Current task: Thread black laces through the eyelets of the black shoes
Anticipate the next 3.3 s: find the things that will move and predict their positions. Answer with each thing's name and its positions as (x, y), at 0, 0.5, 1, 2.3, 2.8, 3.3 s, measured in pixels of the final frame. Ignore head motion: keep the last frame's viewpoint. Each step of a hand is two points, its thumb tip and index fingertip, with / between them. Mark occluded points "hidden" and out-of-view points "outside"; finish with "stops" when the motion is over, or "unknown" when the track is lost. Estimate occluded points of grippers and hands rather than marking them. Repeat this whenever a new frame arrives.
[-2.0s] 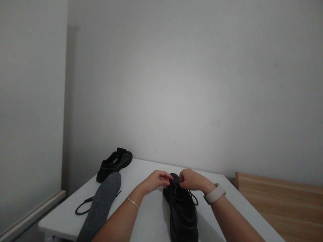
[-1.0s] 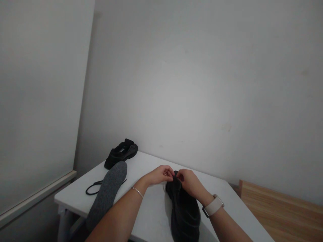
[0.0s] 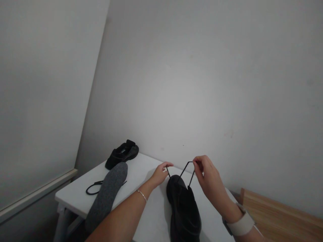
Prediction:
black shoelace: (183, 173) (188, 169) (208, 161) (212, 161) (210, 161) (202, 174)
left hand: (169, 172)/(174, 166) (187, 168)/(186, 165) (187, 160)/(190, 167) (230, 131)/(228, 137) (227, 140)/(223, 136) (206, 127)/(210, 134)
right hand: (195, 163)/(194, 164) (201, 160)/(199, 161) (233, 137)/(231, 137) (225, 129)/(223, 127) (225, 130)/(224, 127) (244, 134)/(245, 132)

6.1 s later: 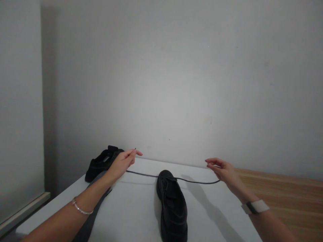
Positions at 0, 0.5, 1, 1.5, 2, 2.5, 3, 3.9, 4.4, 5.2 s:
left hand: (138, 151)/(141, 155) (129, 156)/(131, 155) (154, 180)/(154, 183) (155, 180)/(160, 181) (155, 183)/(159, 184) (158, 183)/(159, 186) (158, 184)/(159, 187) (170, 186)/(164, 186) (163, 184)/(166, 183) (175, 158)/(177, 160)
right hand: (208, 164)/(206, 162) (218, 176)/(217, 175) (181, 181)/(182, 183) (178, 182)/(179, 184) (179, 181)/(179, 183) (180, 183)/(178, 183) (181, 181)/(176, 182) (179, 184)/(172, 184) (176, 181)/(171, 184) (176, 168)/(174, 168)

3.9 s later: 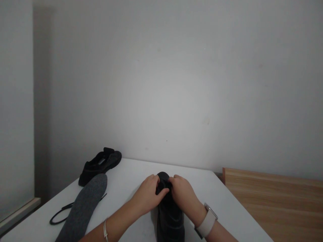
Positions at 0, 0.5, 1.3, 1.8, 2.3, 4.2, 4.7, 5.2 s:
black shoelace: (166, 184) (167, 182) (172, 178) (170, 181) (166, 183) (192, 168) (167, 181) (167, 184)
left hand: (166, 189)/(161, 188) (160, 187)/(163, 186) (171, 160)/(174, 162) (163, 141)/(162, 143) (162, 182)/(158, 191) (192, 171)/(193, 177) (141, 151)/(144, 150) (153, 184)/(152, 188)
right hand: (176, 187)/(169, 186) (173, 184)/(168, 186) (172, 170)/(171, 170) (195, 137)/(196, 138) (174, 184)/(177, 191) unknown

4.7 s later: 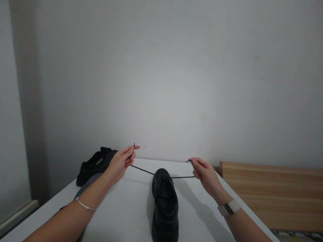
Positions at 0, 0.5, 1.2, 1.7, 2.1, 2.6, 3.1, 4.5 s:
black shoelace: (164, 177) (165, 179) (166, 181) (166, 180) (169, 180) (171, 180) (170, 180) (164, 166)
left hand: (137, 148)/(140, 148) (150, 181)/(150, 184) (156, 182)/(156, 184) (156, 180)/(158, 183) (162, 186)/(164, 182) (159, 185)/(162, 183) (166, 175)/(168, 179) (166, 154)/(166, 155)
right hand: (192, 161)/(190, 161) (176, 176)/(177, 180) (174, 177)/(175, 181) (176, 177)/(176, 181) (176, 176)/(176, 180) (176, 177)/(176, 181) (173, 180)/(174, 184) (167, 152)/(166, 155)

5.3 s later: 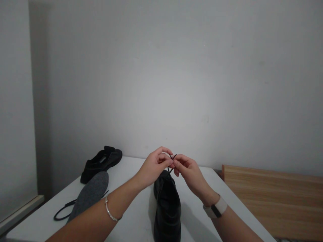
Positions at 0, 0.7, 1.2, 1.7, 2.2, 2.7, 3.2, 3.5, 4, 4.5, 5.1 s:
black shoelace: (170, 167) (167, 180) (170, 181) (171, 181) (170, 180) (170, 174) (172, 177) (172, 181) (171, 177) stops
left hand: (175, 161)/(173, 156) (156, 167)/(156, 171) (159, 185)/(160, 188) (160, 184)/(163, 186) (163, 187)/(167, 186) (167, 169)/(169, 173) (177, 174)/(176, 178) (172, 179)/(176, 182) (168, 182)/(168, 187) (170, 173)/(167, 176) (171, 182)/(171, 182)
right hand: (173, 160)/(171, 163) (185, 172)/(184, 173) (182, 185)/(180, 187) (178, 186)/(174, 188) (175, 189)/(170, 187) (173, 173)/(171, 174) (171, 166)/(171, 169) (175, 163)/(170, 166) (173, 174)/(173, 176) (178, 171)/(175, 174) (175, 172)/(174, 176)

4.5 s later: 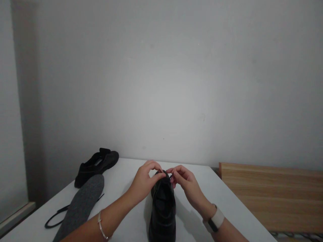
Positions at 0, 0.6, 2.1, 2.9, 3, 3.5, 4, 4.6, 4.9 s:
black shoelace: (166, 175) (168, 177) (166, 181) stops
left hand: (165, 173)/(162, 176) (167, 182)/(167, 182) (163, 177)/(166, 177) (169, 181)/(169, 179) (169, 181)/(170, 176) (170, 187)/(167, 182) (165, 185)/(169, 181) (166, 181)/(168, 182) (164, 180)/(165, 182)
right hand: (174, 171)/(171, 174) (170, 172)/(169, 175) (172, 180)/(170, 181) (170, 180)/(169, 180) (170, 181)/(169, 181) (169, 188)/(169, 191) (169, 182)/(167, 182) (167, 178)/(167, 179) (167, 180)/(166, 181)

